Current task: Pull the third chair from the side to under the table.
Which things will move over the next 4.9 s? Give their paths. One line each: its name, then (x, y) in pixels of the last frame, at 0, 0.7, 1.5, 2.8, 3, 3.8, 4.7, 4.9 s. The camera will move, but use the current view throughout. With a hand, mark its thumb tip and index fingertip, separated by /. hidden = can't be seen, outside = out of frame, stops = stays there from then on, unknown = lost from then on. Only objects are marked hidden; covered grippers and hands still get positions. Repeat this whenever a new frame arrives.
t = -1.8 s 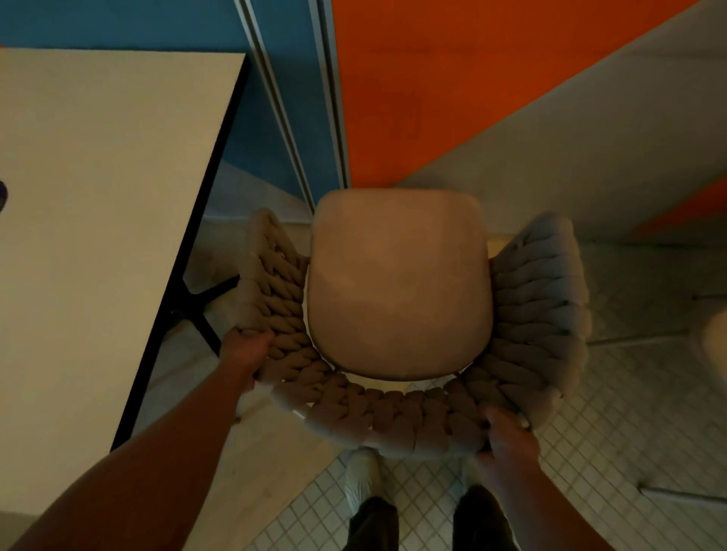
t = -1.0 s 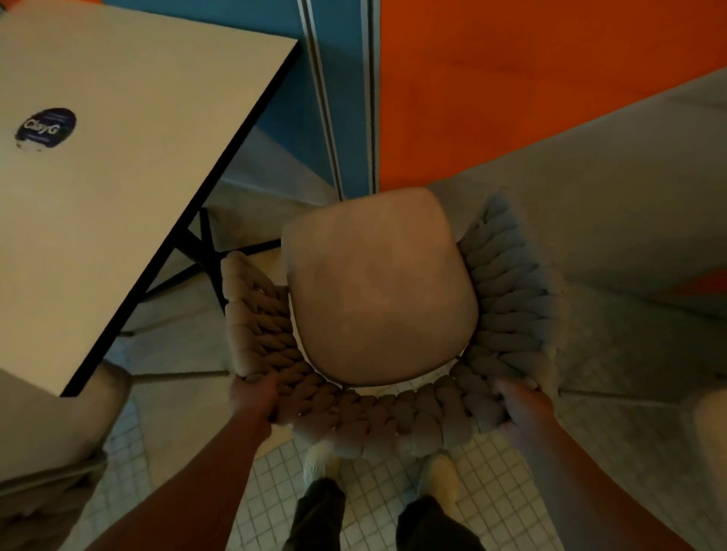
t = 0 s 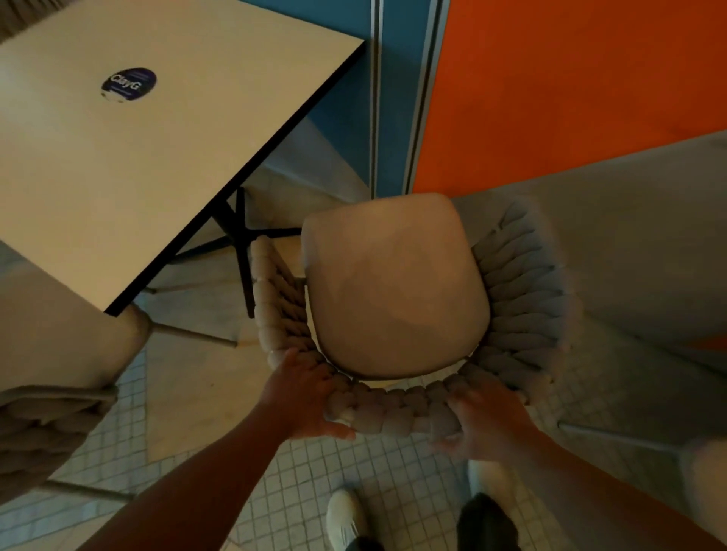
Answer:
beige woven-back armchair: (400, 315) (419, 320) (431, 313) (445, 295) (445, 284) (454, 283) (452, 236) (446, 234)
left hand: (357, 436)/(349, 384) (394, 452)/(371, 410) (436, 413)/(399, 392) (418, 387)/(386, 399) (421, 381)/(395, 394) (434, 381)/(400, 396) (443, 328)/(406, 350) (443, 324)/(407, 346)
right hand: (427, 441)/(443, 400) (462, 440)/(471, 399) (502, 397)/(485, 360) (519, 324)/(522, 321) (518, 313)/(522, 306) (554, 312)/(520, 312) (542, 247)/(518, 254) (537, 246)/(512, 252)

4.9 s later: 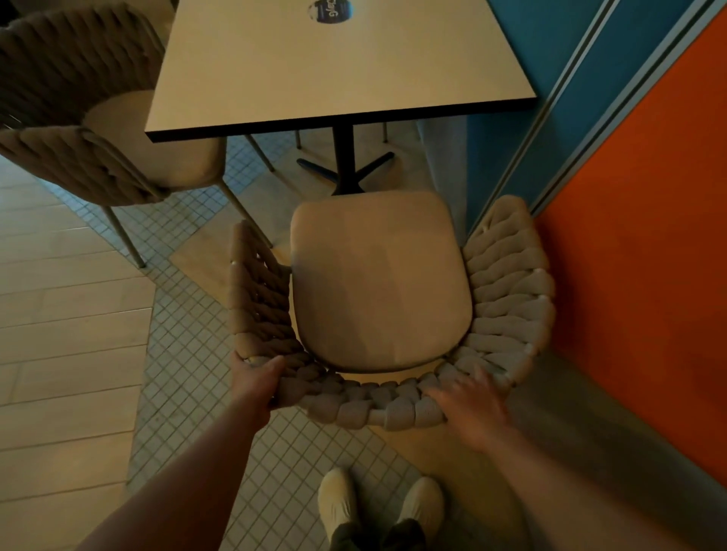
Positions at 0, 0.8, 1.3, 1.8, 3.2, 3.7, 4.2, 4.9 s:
beige woven-back armchair: (386, 307) (387, 308) (385, 298) (394, 274) (400, 272) (400, 265) (400, 262) (414, 251)
left hand: (291, 359)/(260, 343) (300, 356)/(270, 354) (309, 354)/(287, 340) (323, 313)/(299, 303) (339, 314)/(315, 303) (342, 301)/(316, 291) (354, 286)/(333, 299) (333, 390)/(321, 365)
right hand: (447, 407)/(425, 387) (469, 369)/(497, 366) (477, 355)/(496, 343) (485, 315)/(498, 309) (496, 309)/(510, 304) (491, 300)/(507, 298) (497, 303)/(504, 303) (426, 342)/(426, 338)

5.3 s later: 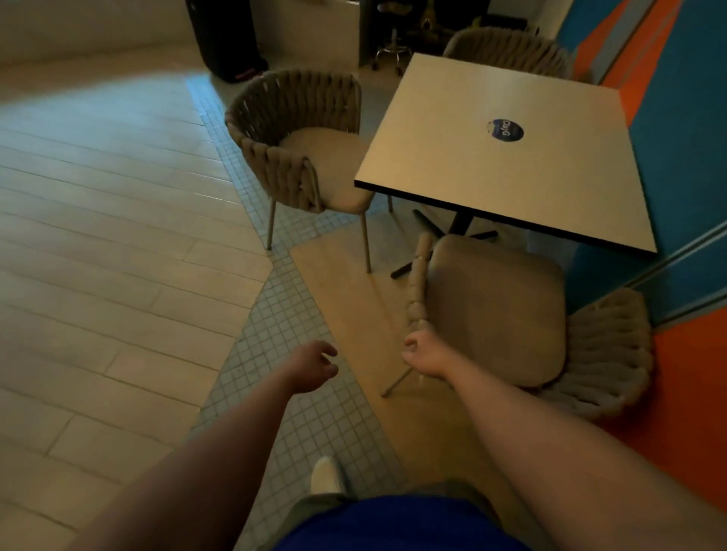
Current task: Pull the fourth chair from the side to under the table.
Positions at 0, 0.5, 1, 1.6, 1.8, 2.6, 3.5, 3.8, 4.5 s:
beige woven-back armchair: (309, 148) (309, 148) (309, 148) (309, 148) (309, 148) (309, 148) (298, 144) (308, 149) (330, 155)
left hand: (335, 368)/(334, 355) (221, 293)/(226, 287) (163, 178)/(171, 177) (145, 93)/(155, 96) (174, 70)/(184, 73) (235, 68)/(233, 72) (254, 85)/(267, 90) (267, 92)/(278, 93) (292, 104)/(305, 106)
right hand: (397, 356)/(404, 353) (282, 283)/(291, 275) (224, 188)/(235, 192) (195, 107)/(204, 115) (210, 84)/(214, 89) (228, 85)/(224, 89) (240, 116)/(241, 126) (251, 124)/(251, 131) (277, 134)/(275, 141)

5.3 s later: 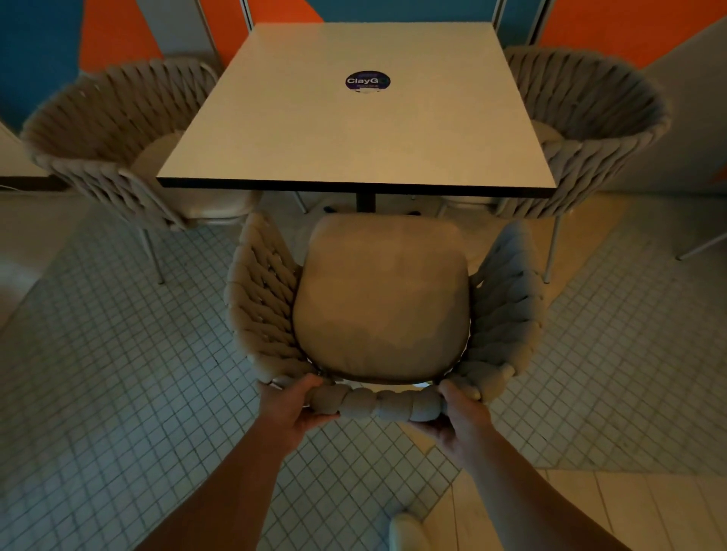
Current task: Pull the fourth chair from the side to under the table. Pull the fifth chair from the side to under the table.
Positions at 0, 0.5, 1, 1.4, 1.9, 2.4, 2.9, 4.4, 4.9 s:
beige woven-back armchair: (383, 315) (382, 314) (386, 310) (384, 313) (385, 310) (393, 284) stops
left hand: (324, 381)/(306, 366) (321, 383)/(291, 369) (332, 377)/(306, 360) (331, 382)/(303, 367) (333, 379)/(308, 370) (331, 475)/(318, 426) outside outside outside
right hand: (431, 388)/(435, 396) (428, 390)/(431, 395) (438, 383)/(442, 386) (439, 386)/(441, 391) (438, 385)/(442, 391) (401, 448)/(427, 423) outside outside outside

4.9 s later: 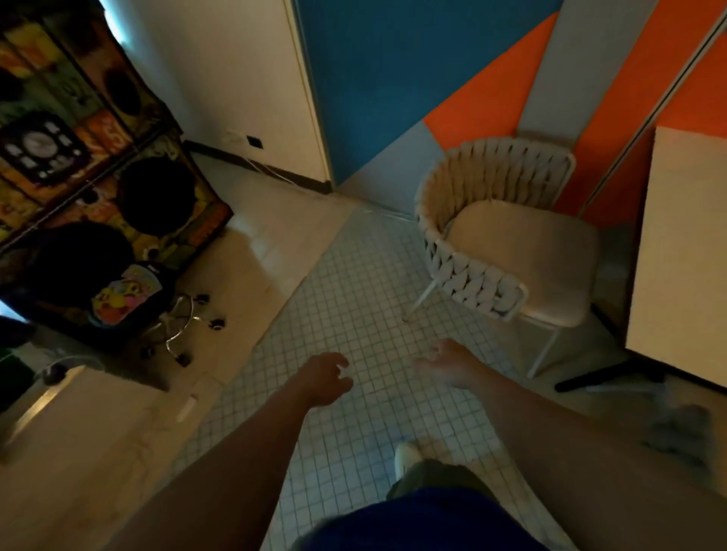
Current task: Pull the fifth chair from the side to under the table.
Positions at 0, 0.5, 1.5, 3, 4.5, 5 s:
beige woven-back armchair: (509, 239) (509, 239) (509, 239) (510, 218) (518, 229) (517, 230)
left hand: (352, 382)/(346, 367) (323, 242)/(325, 238) (421, 166)/(415, 167) (465, 175)/(471, 182) (473, 183)/(479, 190) (475, 185)/(482, 191)
right hand: (411, 359)/(429, 346) (377, 239)/(389, 252) (424, 181)/(416, 203) (457, 193)/(452, 199) (460, 230)/(451, 246) (459, 237)/(452, 249)

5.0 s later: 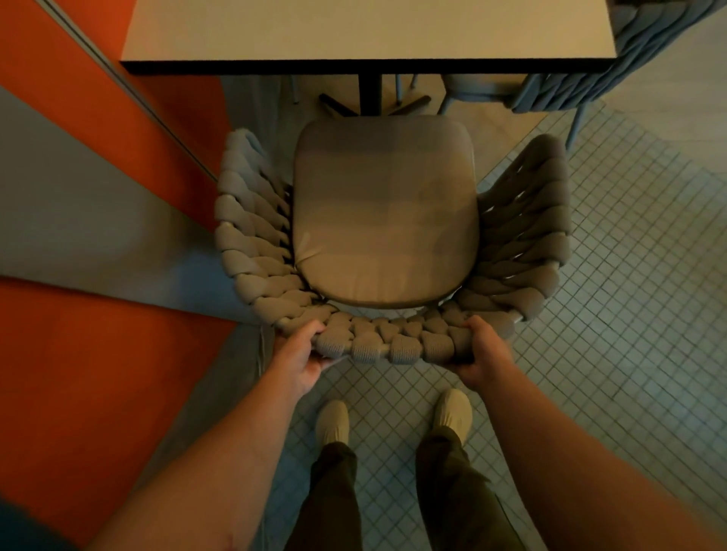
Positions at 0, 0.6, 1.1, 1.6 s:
beige woven-back armchair: (389, 236) (391, 217) (389, 216) (379, 217)
left hand: (325, 328)/(316, 316) (333, 300)/(328, 295) (338, 306)/(325, 302) (335, 335)/(323, 343)
right hand: (460, 314)/(462, 322) (459, 292)/(464, 303) (449, 303)/(455, 314) (400, 327)/(416, 334)

